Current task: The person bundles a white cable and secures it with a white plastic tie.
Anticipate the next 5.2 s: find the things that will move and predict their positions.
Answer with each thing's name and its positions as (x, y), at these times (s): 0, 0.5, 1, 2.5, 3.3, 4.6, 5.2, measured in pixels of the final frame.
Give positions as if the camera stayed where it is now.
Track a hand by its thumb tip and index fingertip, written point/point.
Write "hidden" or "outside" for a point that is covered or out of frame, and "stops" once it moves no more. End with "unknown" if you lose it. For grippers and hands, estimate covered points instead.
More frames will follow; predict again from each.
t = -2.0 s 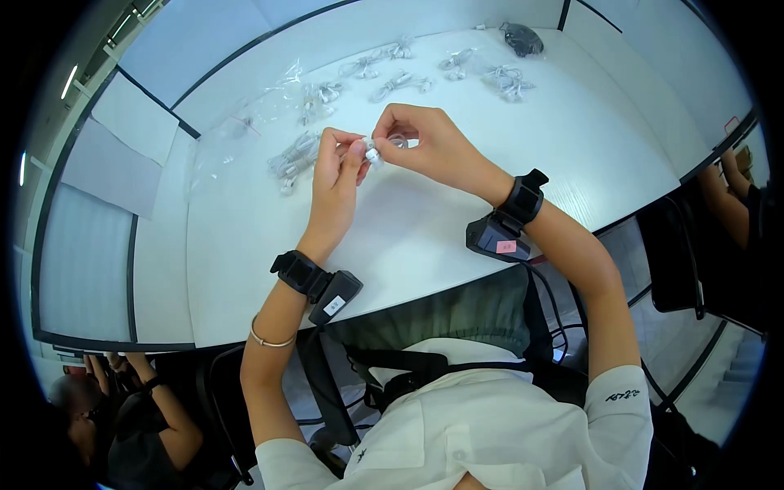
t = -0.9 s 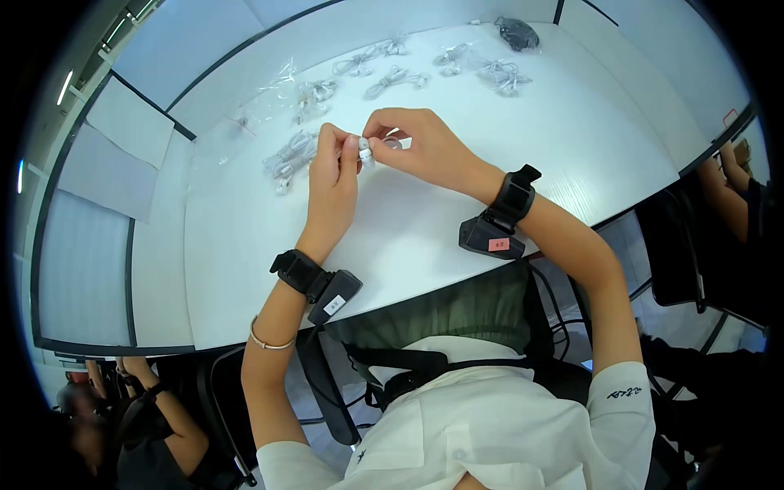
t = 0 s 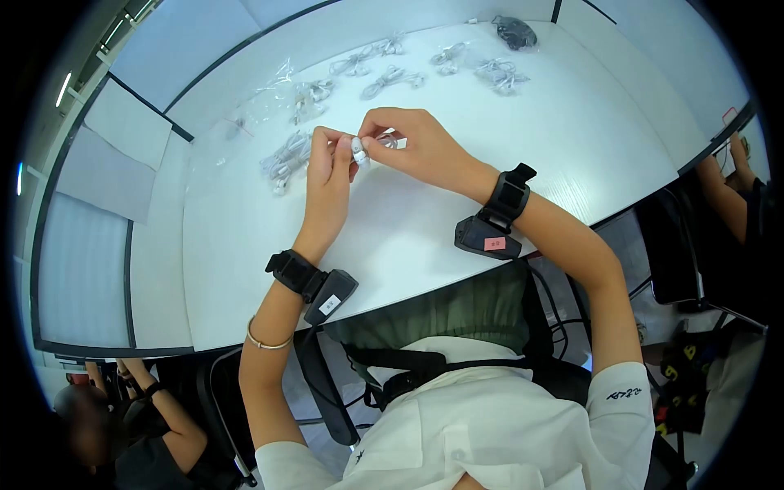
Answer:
left hand: (347, 136)/(350, 145) (343, 137)/(346, 149) (345, 137)/(350, 152) (344, 136)/(352, 151) (356, 138)/(367, 151) (352, 150)/(371, 162) (343, 144)/(359, 150)
right hand: (369, 144)/(369, 143) (369, 147)/(371, 142) (370, 144)/(374, 142) (363, 142)/(363, 141) (369, 141)/(366, 130) (388, 155)/(354, 140) (374, 156)/(370, 154)

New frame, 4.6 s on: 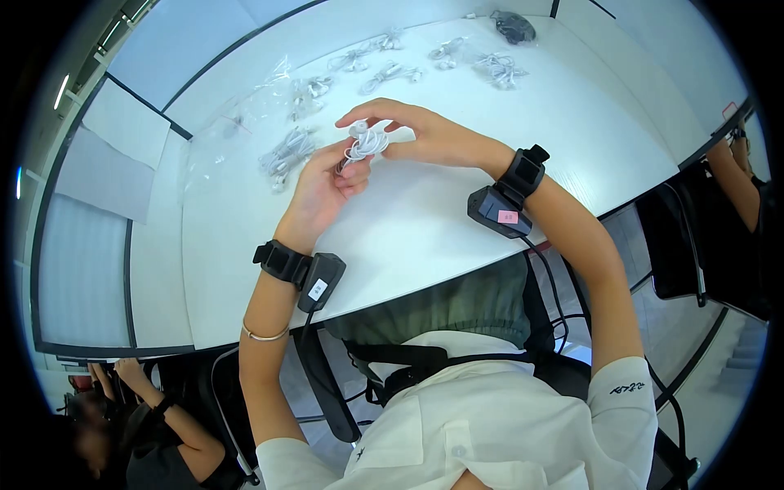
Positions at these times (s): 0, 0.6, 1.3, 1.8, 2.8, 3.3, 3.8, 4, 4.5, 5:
coiled white earphone cable: (363, 145) (354, 141) (348, 124) (355, 122) (352, 124) (344, 120) (345, 121) (346, 119) (355, 123) (349, 125)
left hand: (348, 142)/(367, 154) (338, 137)/(354, 142) (329, 120)/(347, 121) (352, 131)/(347, 122) (349, 133)/(344, 123) (332, 127)/(342, 110) (329, 126)/(341, 106) (337, 130)/(342, 108) (355, 133)/(354, 114) (344, 138)/(347, 120)
right hand: (384, 146)/(349, 132) (369, 148)/(366, 146) (357, 131)/(363, 140) (363, 130)/(360, 133) (368, 134)/(362, 144) (366, 125)/(371, 148) (368, 124)/(357, 128) (369, 125)/(358, 126) (370, 138)/(365, 132) (366, 131)/(365, 129)

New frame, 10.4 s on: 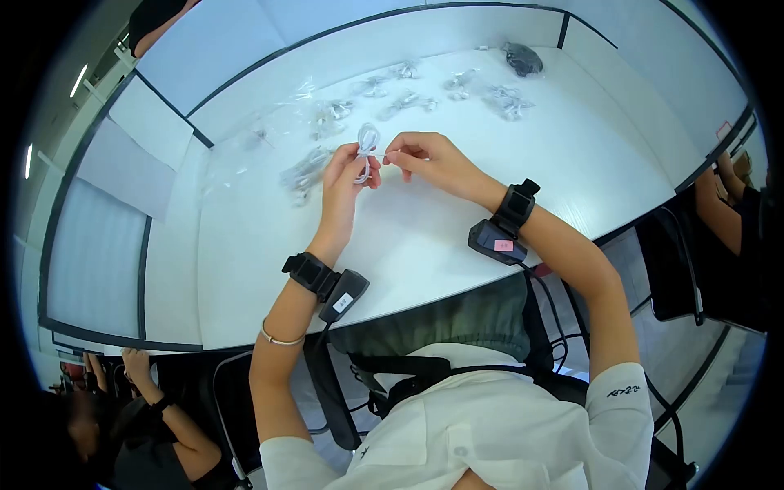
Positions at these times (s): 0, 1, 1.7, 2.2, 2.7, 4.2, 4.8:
right hand: (394, 161)/(391, 165) (385, 165)/(387, 171) (380, 157)/(384, 161) (374, 152)/(376, 154) (379, 155)/(381, 153) (384, 166)/(384, 163) (381, 164)/(382, 164)

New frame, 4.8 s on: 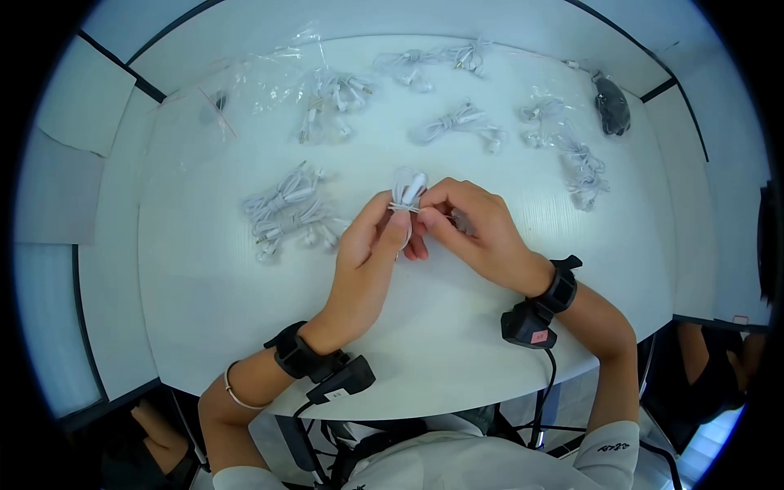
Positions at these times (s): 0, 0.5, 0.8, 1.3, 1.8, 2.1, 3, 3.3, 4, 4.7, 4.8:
coiled white earphone cable: (405, 206) (392, 206) (385, 207) (400, 213) (383, 205) (381, 207) (384, 210) (397, 213) (390, 204) stops
left hand: (406, 211)/(424, 201) (399, 213)/(410, 193) (388, 212)/(405, 193) (405, 222)/(422, 198) (389, 214)/(397, 197) (382, 218)/(393, 197) (385, 217)/(396, 192) (401, 221)/(401, 187) (398, 211)/(399, 189) (406, 214)/(401, 190) (405, 213)/(401, 195)
right hand: (426, 217)/(425, 215) (428, 208)/(428, 195) (425, 215)/(426, 213) (427, 220)/(427, 212) (420, 221)/(416, 202) (421, 228)/(419, 217) (422, 223)/(424, 213) (423, 221)/(424, 216) (429, 211)/(419, 183) (429, 213)/(412, 194) (428, 212)/(416, 190)

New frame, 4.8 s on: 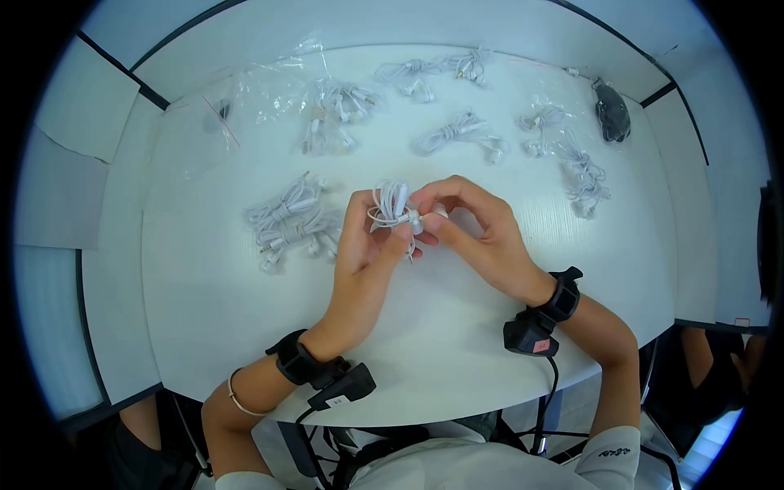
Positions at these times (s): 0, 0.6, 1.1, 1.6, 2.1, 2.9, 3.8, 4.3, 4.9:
coiled white earphone cable: (394, 214) (398, 221) (416, 225) (395, 231) (392, 226) (406, 213) (407, 212) (414, 215) (392, 216)
left hand: (409, 224)/(405, 206) (413, 240)/(400, 208) (422, 245)/(409, 213) (409, 247)/(400, 216) (409, 240)/(397, 220) (424, 234)/(409, 216) (417, 233)/(418, 215) (415, 233)/(423, 218) (400, 229)/(407, 210)
right hand: (432, 222)/(420, 201) (425, 228)/(428, 220) (430, 236)/(435, 223) (430, 241)/(430, 227) (425, 234)/(426, 228) (437, 225)/(443, 222) (435, 235)/(428, 211) (448, 224)/(442, 206) (430, 227)/(426, 205)

